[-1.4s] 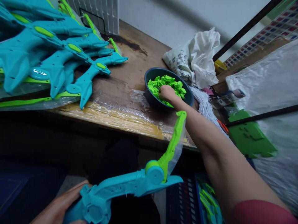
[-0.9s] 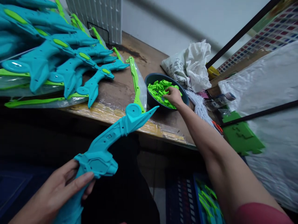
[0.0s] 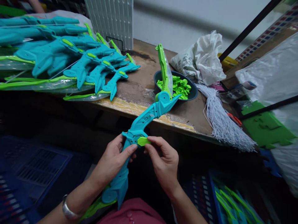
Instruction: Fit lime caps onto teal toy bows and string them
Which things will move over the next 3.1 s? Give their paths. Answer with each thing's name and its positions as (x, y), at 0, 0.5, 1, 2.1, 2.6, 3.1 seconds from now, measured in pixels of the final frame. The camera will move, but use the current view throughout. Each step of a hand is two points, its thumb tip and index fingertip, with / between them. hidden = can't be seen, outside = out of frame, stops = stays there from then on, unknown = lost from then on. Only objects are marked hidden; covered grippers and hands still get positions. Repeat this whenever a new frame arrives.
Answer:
teal toy bow with lime limbs: (135, 138) (139, 140) (141, 144) hidden hidden (142, 149)
small lime cap: (143, 141) (144, 142) (146, 149) hidden hidden (138, 149)
white string: hidden hidden hidden hidden (208, 119) (200, 122)
left hand: (139, 143)/(136, 140) (143, 143)/(139, 143) (144, 148)/(141, 146) unknown
right hand: (147, 145)/(147, 140) (148, 148)/(146, 147) (145, 152)/(143, 138) (194, 133)/(190, 134) (212, 126)/(215, 129) (188, 137)/(187, 144)

